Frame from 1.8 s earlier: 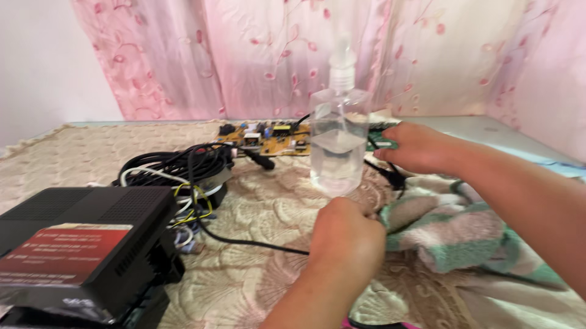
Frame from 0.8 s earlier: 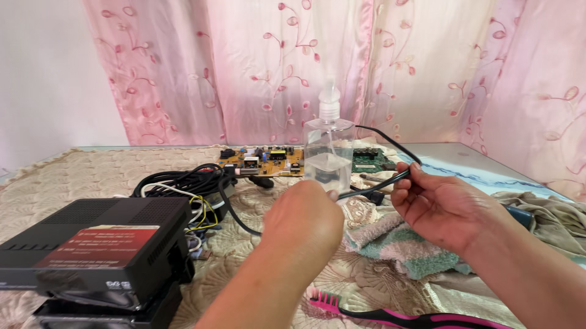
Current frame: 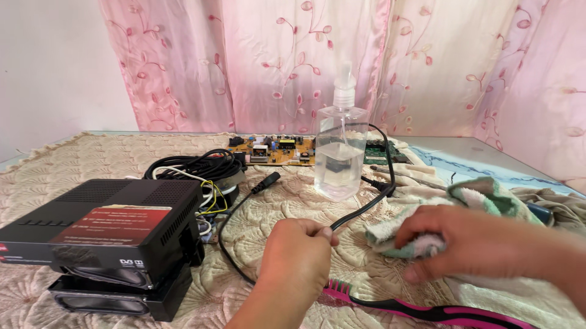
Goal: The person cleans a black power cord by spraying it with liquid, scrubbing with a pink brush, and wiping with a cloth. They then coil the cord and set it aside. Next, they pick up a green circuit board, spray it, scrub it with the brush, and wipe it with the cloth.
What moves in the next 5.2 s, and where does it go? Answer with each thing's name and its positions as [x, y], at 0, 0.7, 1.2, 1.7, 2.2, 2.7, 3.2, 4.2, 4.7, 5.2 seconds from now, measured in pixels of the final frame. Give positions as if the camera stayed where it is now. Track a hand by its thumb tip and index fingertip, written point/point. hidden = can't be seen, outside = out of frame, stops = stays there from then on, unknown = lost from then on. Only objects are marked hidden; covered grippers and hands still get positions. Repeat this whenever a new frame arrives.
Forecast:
black power cord: [361, 211] [351, 216] [354, 217] [356, 213] [349, 225] [348, 226] [347, 226] [349, 228] [347, 231] [355, 225]
pink and black toothbrush: [426, 313] [396, 283] [376, 243] [383, 229] [396, 226] [398, 220] [397, 222] [398, 227] [394, 233] [370, 255]
green and white striped towel: [453, 215] [484, 220] stops
left hand: [329, 230]/[335, 245] [313, 238]/[318, 249] [314, 249]/[307, 253] [316, 250]/[313, 252] [315, 250]/[314, 253] [314, 251]/[316, 253] [315, 251]/[314, 253] [316, 254]/[314, 255] [318, 253]/[317, 255] [312, 252]/[316, 257]
right hand: [406, 273]/[395, 251] [399, 293]/[408, 289] [375, 249]/[388, 257] [380, 231]/[391, 238] [399, 231]/[407, 239] [396, 222]/[413, 234] [400, 226]/[413, 240] [402, 233]/[416, 244] [396, 235]/[405, 249] [385, 262]/[397, 278]

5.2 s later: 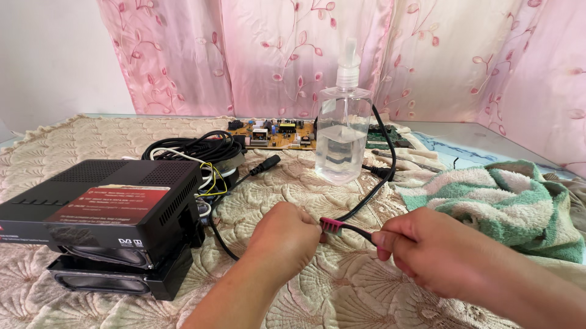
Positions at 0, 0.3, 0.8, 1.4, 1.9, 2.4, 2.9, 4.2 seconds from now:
black power cord: [358, 207] [359, 208] [359, 208] [358, 205] [360, 190] [367, 172] [376, 179] [363, 203]
pink and black toothbrush: [373, 238] [377, 235] [377, 236] [372, 234] [392, 270] [425, 277] stops
green and white striped towel: [494, 203] [494, 203] [494, 203] [494, 203] [494, 203] [439, 184] [430, 183] [408, 208]
left hand: [315, 235]/[318, 239] [322, 236]/[322, 237] [320, 233]/[318, 235] [319, 235]/[317, 234] [323, 212]/[333, 222] [351, 186]/[352, 192] [372, 190]/[379, 198] [340, 231]/[342, 245]
right hand: [388, 245]/[399, 261] [392, 242]/[401, 261] [385, 243]/[394, 257] [374, 241]/[384, 251] [395, 257]/[409, 266] [436, 158]/[441, 174] [390, 184]/[391, 191] [395, 156]/[387, 163]

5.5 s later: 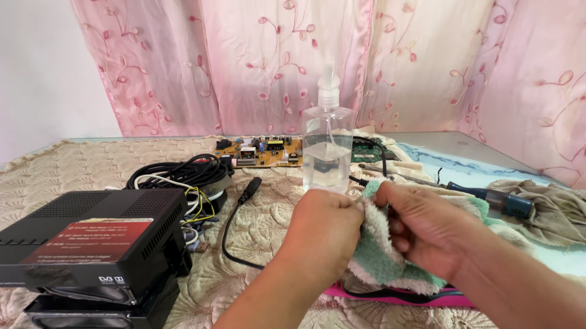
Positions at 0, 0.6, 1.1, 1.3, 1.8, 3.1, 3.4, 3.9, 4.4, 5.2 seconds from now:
black power cord: [361, 200] [374, 198] [366, 207] [368, 207] [360, 206] [359, 222] [365, 201] [361, 193] [363, 205] [352, 196]
green and white striped towel: [389, 242] [398, 223] [398, 219] [398, 220] [390, 253] [388, 245] [398, 230] [393, 219] [392, 227] [380, 217]
left hand: [364, 207]/[368, 227] [358, 221]/[362, 251] [352, 232]/[358, 256] [353, 234]/[360, 257] [355, 218]/[362, 237] [358, 213]/[365, 232] [358, 217]/[366, 230] [351, 216]/[360, 227] [353, 219]/[359, 241] [352, 205]/[350, 217]
right hand: [379, 190]/[381, 203] [398, 167]/[395, 168] [394, 162]/[384, 165] [396, 166]/[385, 170] [376, 199]/[374, 201] [365, 185]/[375, 194] [376, 174]/[365, 176] [376, 164]/[364, 171] [377, 170]/[378, 181] [372, 161]/[358, 173]

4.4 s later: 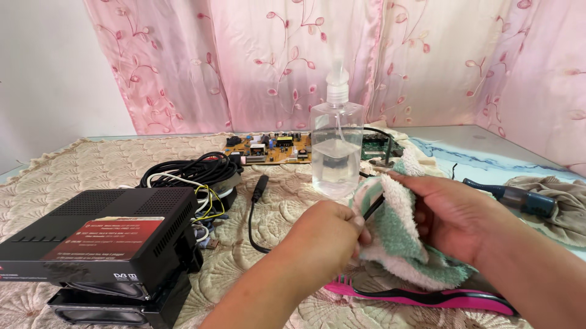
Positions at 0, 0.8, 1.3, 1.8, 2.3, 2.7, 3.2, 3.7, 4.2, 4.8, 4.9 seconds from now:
black power cord: [373, 207] [362, 198] [352, 194] [357, 205] [349, 215] [367, 214] [348, 214] [356, 211] [347, 198] [340, 213] [341, 213]
green and white striped towel: [403, 228] [391, 220] [388, 229] [389, 230] [383, 237] [395, 232] [385, 239] [389, 239] [385, 229] [378, 242] [378, 240]
left hand: [363, 221]/[368, 243] [361, 207]/[359, 219] [366, 201]/[363, 210] [356, 213]/[353, 223] [348, 223]/[347, 221] [363, 223]/[357, 223] [352, 223]/[355, 235] [357, 215]/[351, 230] [340, 211]/[341, 223] [336, 225]/[342, 230] [335, 227]/[344, 231]
right hand: [387, 171]/[388, 182] [381, 162]/[367, 174] [360, 178]/[351, 186] [364, 180]/[348, 191] [356, 200]/[366, 211] [360, 180]/[360, 198] [339, 190]/[339, 213] [352, 185]/[360, 196] [371, 156]/[352, 186] [350, 199]/[346, 210] [349, 198]/[346, 209]

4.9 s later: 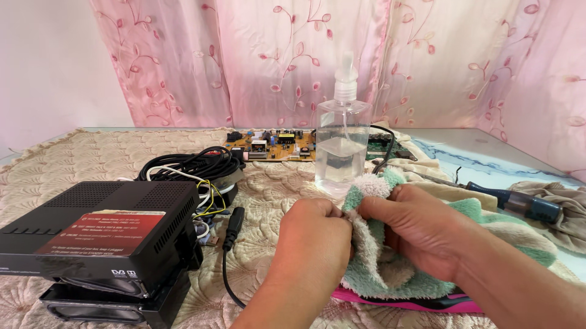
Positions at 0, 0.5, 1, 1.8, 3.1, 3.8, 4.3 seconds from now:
black power cord: [346, 215] [347, 207] [350, 205] [353, 194] [350, 197] [334, 199] [366, 201]
green and white striped towel: [385, 245] [383, 237] [390, 230] [383, 243] [383, 249] [376, 248] [397, 242]
left hand: [340, 230]/[349, 234] [343, 214]/[349, 227] [336, 233]/[337, 246] [352, 204]/[352, 223] [346, 203]/[338, 221] [336, 208]/[330, 221] [349, 218]/[351, 235]
right hand: [355, 199]/[350, 211] [359, 181]/[355, 186] [370, 161]/[360, 172] [371, 179]/[355, 190] [356, 182]/[344, 186] [350, 183]/[331, 195] [376, 177]/[362, 181]

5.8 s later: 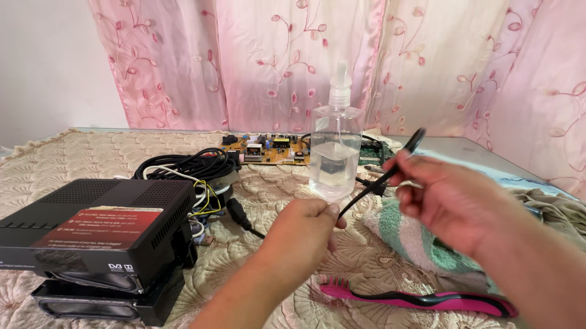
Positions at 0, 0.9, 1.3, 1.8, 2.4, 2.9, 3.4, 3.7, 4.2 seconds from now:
black power cord: [370, 189] [375, 189] [348, 210] [352, 196] [367, 217] [365, 220] [367, 219] [366, 219] [361, 219]
pink and black toothbrush: [417, 300] [417, 300] [417, 300] [387, 289] [371, 237] [353, 250] [361, 240] [363, 241] [359, 251]
left hand: [336, 210]/[343, 231] [346, 199]/[338, 209] [316, 233]/[319, 242] [302, 235]/[310, 238] [303, 233]/[311, 242] [305, 238]/[308, 247] [309, 237]/[315, 248] [307, 239]/[314, 250] [303, 240]/[309, 249]
right hand: [401, 155]/[391, 170] [395, 173]/[391, 186] [365, 188]/[370, 206] [383, 305]/[384, 285] [365, 242]/[369, 240] [353, 258]/[357, 263] [356, 251]/[361, 251] [356, 247]/[361, 248] [354, 258]/[362, 256]

